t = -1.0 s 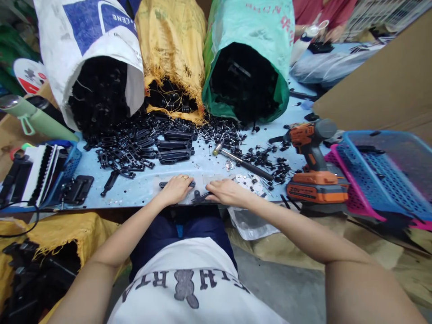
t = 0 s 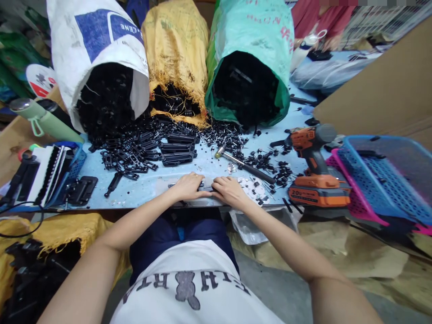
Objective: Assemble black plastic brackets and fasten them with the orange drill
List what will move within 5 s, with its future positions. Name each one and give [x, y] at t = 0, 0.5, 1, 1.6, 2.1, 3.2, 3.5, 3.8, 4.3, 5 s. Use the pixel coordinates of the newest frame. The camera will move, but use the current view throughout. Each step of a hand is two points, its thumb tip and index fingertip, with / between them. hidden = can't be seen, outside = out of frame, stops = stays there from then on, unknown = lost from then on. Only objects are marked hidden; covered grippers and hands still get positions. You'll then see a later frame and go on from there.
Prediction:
black plastic bracket: [187, 186] [194, 187] [192, 187] [195, 186] [194, 186] [194, 187] [194, 185] [198, 206] [201, 196] [174, 172]
black plastic bracket arm: [215, 190] [219, 192] [219, 192] [219, 192] [219, 192] [216, 190] [215, 189] [217, 209] [207, 194] hidden
left hand: [209, 188]/[206, 176] [209, 155]/[212, 151] [175, 182]/[175, 180] [178, 189]/[181, 184] [177, 190]/[181, 184] [205, 197]/[202, 183] [198, 191]/[195, 180] [195, 197]/[190, 201] [189, 206]/[192, 181] [148, 147]/[139, 150]
right hand: [209, 193]/[214, 188] [237, 170]/[240, 169] [240, 167]/[243, 165] [228, 149]/[226, 148] [214, 183]/[213, 182] [210, 196]/[205, 185] [213, 193]/[225, 188] [220, 213]/[230, 204] [186, 169]/[180, 164] [189, 116]/[194, 107]

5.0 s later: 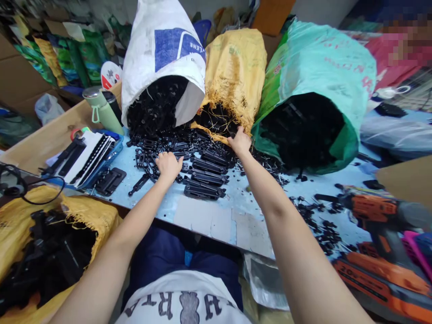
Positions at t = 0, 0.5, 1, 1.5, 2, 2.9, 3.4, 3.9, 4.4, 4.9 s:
black plastic bracket: hidden [229, 224] [231, 221] [219, 210] [218, 225] [205, 216] [204, 217] [206, 216] [218, 220] [218, 220]
short black plastic link: hidden [190, 183] [212, 210] [212, 205] hidden hidden hidden hidden [203, 229] [203, 229]
black plastic bracket arm: hidden hidden hidden hidden hidden [238, 236] [240, 235] [242, 230] [247, 236] [247, 236]
left hand: [183, 159]/[173, 159] [193, 185]/[194, 177] [217, 214]/[222, 201] [212, 211]/[215, 197] [213, 224]/[228, 222] [225, 241]/[224, 217] [224, 237]/[223, 218] [230, 238]/[228, 217] [251, 176]/[250, 177] [248, 179]/[249, 176]
right hand: [231, 139]/[239, 131] [234, 235]/[232, 219] [228, 214]/[222, 197] [218, 217]/[216, 197] [301, 166]/[317, 160] [239, 241]/[245, 236] [240, 239]/[247, 234] [242, 235]/[249, 229] [260, 215]/[259, 214] [279, 190]/[277, 188]

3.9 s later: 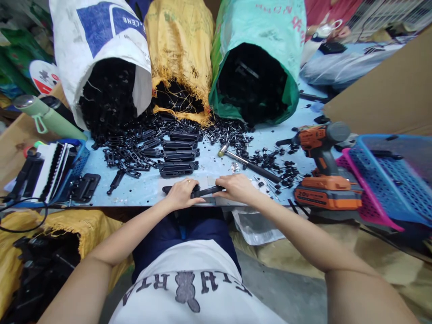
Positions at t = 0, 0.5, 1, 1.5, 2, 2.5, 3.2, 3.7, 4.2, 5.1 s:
black plastic bracket: [181, 189] [192, 189] [192, 189] [192, 189] [184, 188] [185, 188] [185, 190] [181, 192] [180, 193] [189, 189]
left hand: [205, 200]/[201, 184] [216, 143]/[217, 145] [214, 147]/[216, 144] [212, 152]/[211, 153] [165, 179]/[167, 182] [169, 182]/[171, 183] [165, 189]/[165, 189] [180, 199]/[178, 203] [178, 198]/[176, 202] [191, 198]/[190, 187]
right hand: [214, 194]/[220, 188] [227, 173]/[228, 173] [242, 148]/[241, 147] [208, 183]/[208, 184] [201, 189]/[200, 189] [203, 191]/[200, 189] [200, 200]/[196, 188] [173, 194]/[166, 183] [172, 193]/[165, 181] [208, 204]/[219, 194]

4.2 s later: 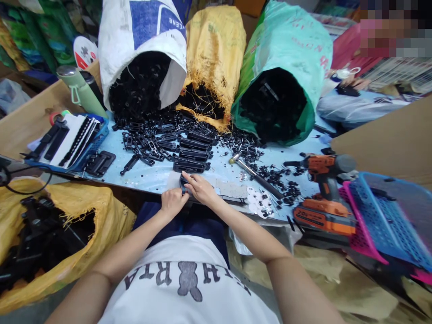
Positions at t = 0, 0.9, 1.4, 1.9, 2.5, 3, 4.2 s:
orange cordless drill: [327, 190] [327, 190] [327, 190] [327, 190] [325, 187] [254, 130] [214, 118]
black plastic bracket: [191, 187] [200, 185] [206, 213] [214, 203] hidden hidden hidden
black plastic bracket arm: [228, 199] [218, 197] [225, 218] [223, 207] hidden hidden hidden
left hand: [188, 191]/[184, 195] [202, 193]/[201, 184] [207, 201]/[197, 205] [209, 217]/[210, 190] [214, 147]/[206, 138] [222, 160]/[211, 143] [216, 166]/[205, 150]
right hand: [186, 184]/[181, 173] [216, 202]/[227, 196] [231, 219]/[231, 216] [246, 178]/[257, 168] [295, 167]/[312, 175] [233, 134]/[233, 131] [199, 133]/[200, 132]

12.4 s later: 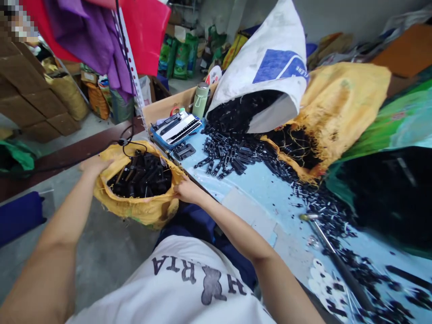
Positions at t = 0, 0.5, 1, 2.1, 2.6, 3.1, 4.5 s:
frayed yellow woven sack: [327, 119] [327, 119] [327, 119] hidden [341, 112] hidden [352, 109]
short black plastic link: hidden hidden [237, 165] [230, 183] stops
right hand: [173, 199]/[176, 197] [179, 193]/[181, 194] [231, 166]/[235, 159] unknown

